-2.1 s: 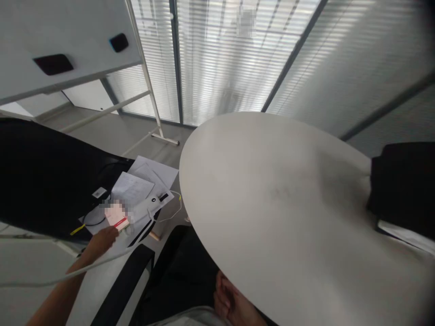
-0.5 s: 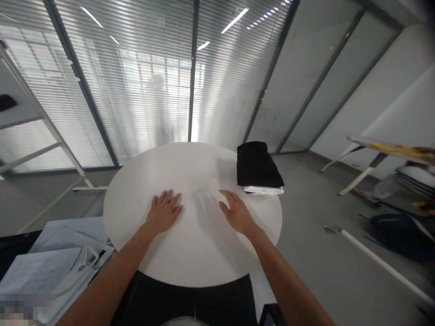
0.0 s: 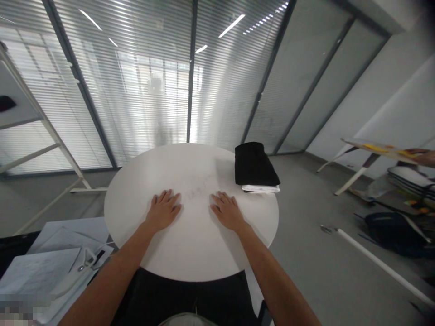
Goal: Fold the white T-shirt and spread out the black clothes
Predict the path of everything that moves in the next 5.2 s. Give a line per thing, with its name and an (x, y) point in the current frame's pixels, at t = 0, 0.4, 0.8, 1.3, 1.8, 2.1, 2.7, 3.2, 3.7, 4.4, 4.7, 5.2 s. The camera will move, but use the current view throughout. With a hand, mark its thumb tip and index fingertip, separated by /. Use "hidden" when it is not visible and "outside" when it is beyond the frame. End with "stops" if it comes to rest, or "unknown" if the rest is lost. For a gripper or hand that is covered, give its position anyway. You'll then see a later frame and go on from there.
plain black garment: (255, 165) (255, 165) (253, 162) (256, 146) (170, 192) (161, 203) (162, 199) (153, 214) (158, 214) (156, 213) (145, 203) (145, 203)
large white garment: (260, 188) (260, 188) (260, 188) (260, 188) (260, 188) (260, 188) (260, 188) (260, 188) (260, 188) (260, 188) (260, 188) (260, 169)
left hand: (179, 205)/(180, 195) (179, 205)/(179, 194) (179, 205)/(179, 194) (176, 200)/(180, 197) (147, 170)/(159, 171) (125, 162)/(129, 169) (152, 185)/(141, 169) (138, 193)/(129, 195) unknown
right hand: (215, 206)/(213, 195) (240, 173)/(243, 167) (234, 180)/(243, 169) (275, 129)/(275, 125) (221, 131)/(212, 132) (197, 156)/(189, 159) (181, 186)/(190, 174) (170, 197)/(167, 194) (177, 190)/(176, 189) (181, 188)/(180, 189) (208, 181)/(206, 178) (249, 182)/(253, 175)

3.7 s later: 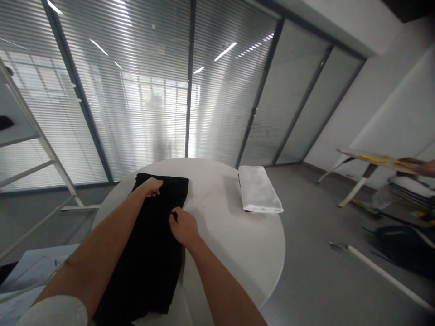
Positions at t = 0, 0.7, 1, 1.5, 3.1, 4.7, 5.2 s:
plain black garment: (151, 243) (149, 242) (163, 274) stops
large white garment: (259, 188) (259, 188) (259, 188) (261, 186) (189, 186) (132, 246) (133, 244)
right hand: (173, 215)/(172, 212) (177, 211)/(176, 212) (206, 202)/(204, 198) (250, 203)/(253, 194) (235, 191)/(228, 182) (192, 222)/(181, 206) (193, 218)/(183, 207)

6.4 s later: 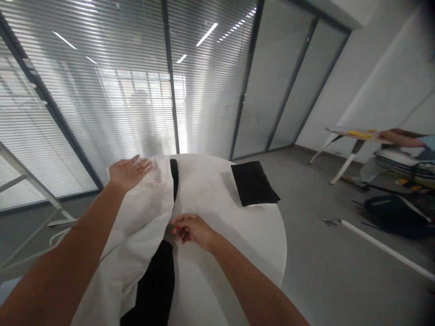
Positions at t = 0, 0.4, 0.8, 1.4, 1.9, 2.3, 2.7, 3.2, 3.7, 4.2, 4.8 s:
large white garment: hidden (127, 240) (87, 260) stops
black garment with grey patches: (254, 183) (254, 183) (254, 183) (254, 183) (253, 182) (246, 182) (209, 186) (155, 198) (116, 250) (108, 259) (110, 259)
right hand: (178, 226)/(173, 223) (176, 227)/(172, 226) (184, 220)/(179, 219) (236, 194)/(241, 185) (250, 195)/(251, 187) (260, 190)/(261, 180) (237, 185)/(233, 180) (208, 197)/(197, 196) (202, 206)/(192, 204) (198, 210)/(194, 210) (205, 205)/(202, 204)

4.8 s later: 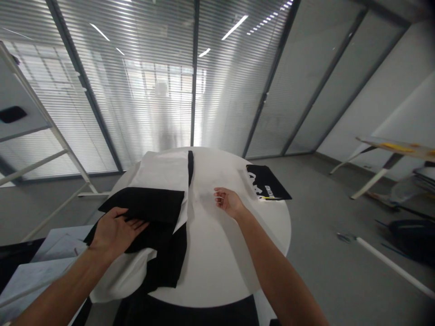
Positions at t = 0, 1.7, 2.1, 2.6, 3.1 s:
black garment with grey patches: (141, 217) (159, 206) (150, 215) stops
black T-shirt with yellow and white print: (267, 183) (267, 183) (267, 183) (266, 180) (260, 175)
left hand: (130, 212)/(137, 204) (175, 159)/(177, 159) (173, 180)/(171, 173) unknown
right hand: (218, 191)/(216, 190) (220, 190)/(217, 191) (225, 189)/(223, 190) (258, 191)/(271, 183) (271, 180)/(272, 176)

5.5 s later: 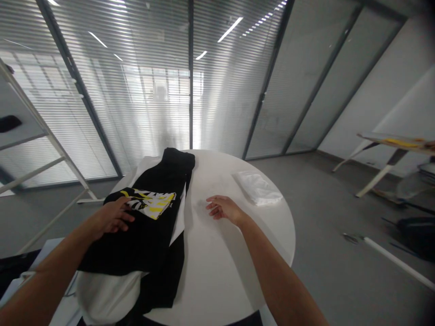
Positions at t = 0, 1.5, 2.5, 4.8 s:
black T-shirt with yellow and white print: (136, 222) hidden (144, 207) (148, 247)
thin white T-shirt: (258, 187) (258, 187) (258, 187) (140, 209)
right hand: (211, 200)/(208, 201) (210, 202)/(208, 204) (238, 191)/(236, 186) (208, 202)/(204, 203)

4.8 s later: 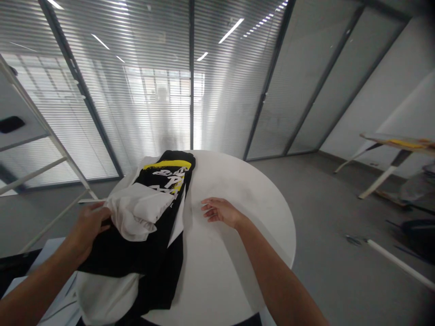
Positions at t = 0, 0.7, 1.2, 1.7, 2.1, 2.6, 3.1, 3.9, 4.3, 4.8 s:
thin white T-shirt: (138, 208) (135, 209) (140, 207) (148, 201) (148, 202) (147, 200) (151, 196) (147, 191) (144, 196) (144, 196)
left hand: (113, 212)/(110, 205) (122, 216)/(124, 210) (131, 200)/(128, 198) (149, 177)/(154, 175) (160, 178)/(162, 179) (152, 173)/(150, 169) (153, 152)/(161, 150) (187, 182)/(187, 176) (187, 183)/(186, 176) (214, 217)/(213, 202)
right hand: (207, 202)/(204, 203) (207, 203)/(204, 203) (206, 204)/(203, 203) (207, 203)/(204, 204) (207, 204)/(204, 204) (206, 203)/(204, 204) (206, 203)/(204, 205) (209, 198)/(207, 199) (219, 192)/(217, 194) (225, 197)/(225, 186)

